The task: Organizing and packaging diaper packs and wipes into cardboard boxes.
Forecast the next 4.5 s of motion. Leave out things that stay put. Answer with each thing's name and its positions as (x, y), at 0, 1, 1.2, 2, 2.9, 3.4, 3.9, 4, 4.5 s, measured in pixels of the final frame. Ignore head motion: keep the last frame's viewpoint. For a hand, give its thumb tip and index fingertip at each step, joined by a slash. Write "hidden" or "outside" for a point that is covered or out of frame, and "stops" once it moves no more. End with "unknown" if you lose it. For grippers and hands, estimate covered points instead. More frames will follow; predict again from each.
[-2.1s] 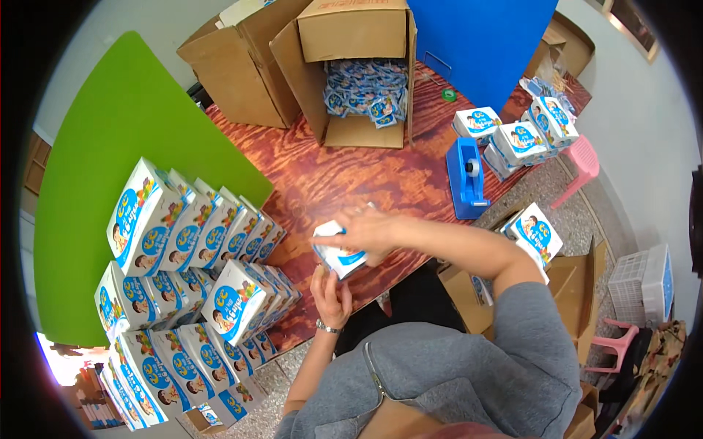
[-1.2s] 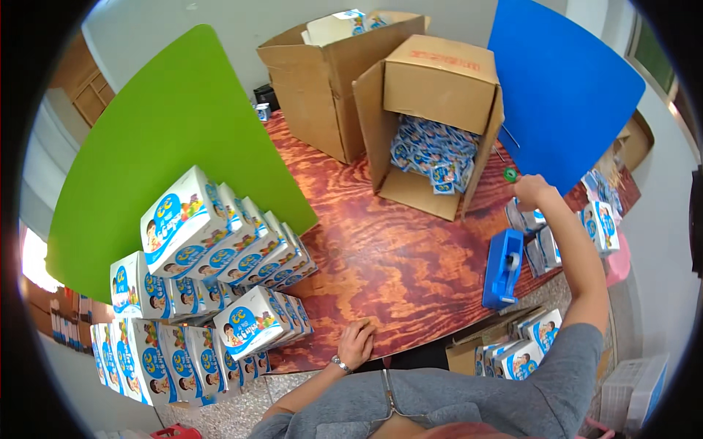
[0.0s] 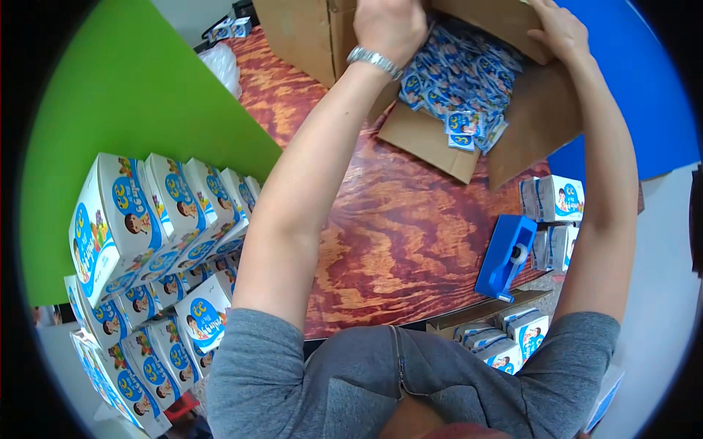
large cardboard box of empty cartons: (313, 38) outside outside outside outside (325, 20) outside outside outside
cardboard box of blue sachets: (467, 88) (482, 68) (488, 65) (485, 63) (518, 78) stops
bunch of open white-and-blue cartons: outside outside outside outside outside outside (660, 226) (648, 234) (601, 227)
left hand: outside outside outside (385, 9)/(387, 8) (418, 56)/(412, 47) (403, 46)/(397, 35) (384, 36)/(387, 40) (390, 34)/(385, 37) (387, 30)/(382, 31)
right hand: (534, 37)/outside (541, 42)/(530, 16) (542, 45)/(532, 17) (524, 9)/outside outside unknown

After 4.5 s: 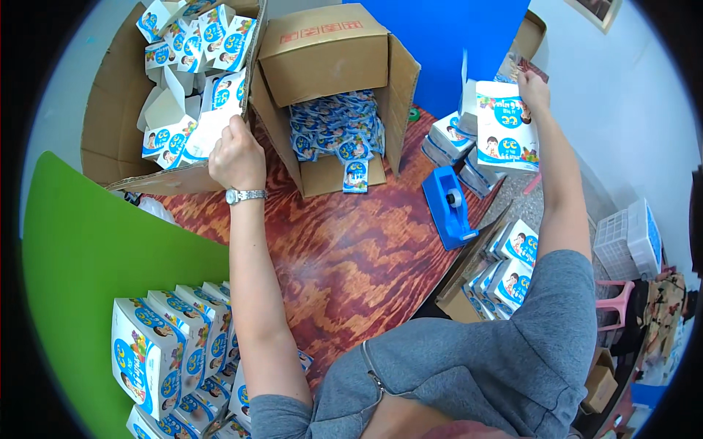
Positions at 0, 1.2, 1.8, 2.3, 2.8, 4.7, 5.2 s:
large cardboard box of empty cartons: (176, 104) (145, 121) (147, 134) (148, 137) (158, 137) (201, 102) (190, 103)
bunch of open white-and-blue cartons: (502, 123) (418, 118) stops
open white-and-blue carton with lid: (168, 123) (168, 123) (168, 123) (169, 137) (169, 126) hidden hidden
left hand: (241, 124)/(238, 128) (256, 132)/(254, 128) (278, 144)/(273, 140) (278, 144)/(272, 138) (279, 144)/(271, 138) (220, 111)/(184, 119) (221, 138)/(213, 149)
right hand: (518, 73)/(522, 77) outside (178, 18)/(162, 7) (159, 100)/(145, 109) (155, 83)/(154, 82) unknown

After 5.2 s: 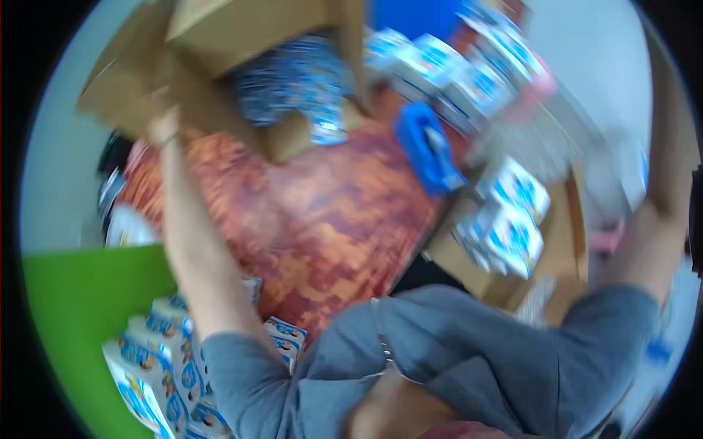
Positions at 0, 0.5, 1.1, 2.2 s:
large cardboard box of empty cartons: (137, 82) (165, 63) (120, 94) (120, 94)
open white-and-blue carton with lid: hidden (589, 225) (575, 131) (467, 112)
left hand: (180, 106)/(174, 119) (202, 92)/(183, 95) (293, 170)/(281, 162) (381, 235)/(349, 210)

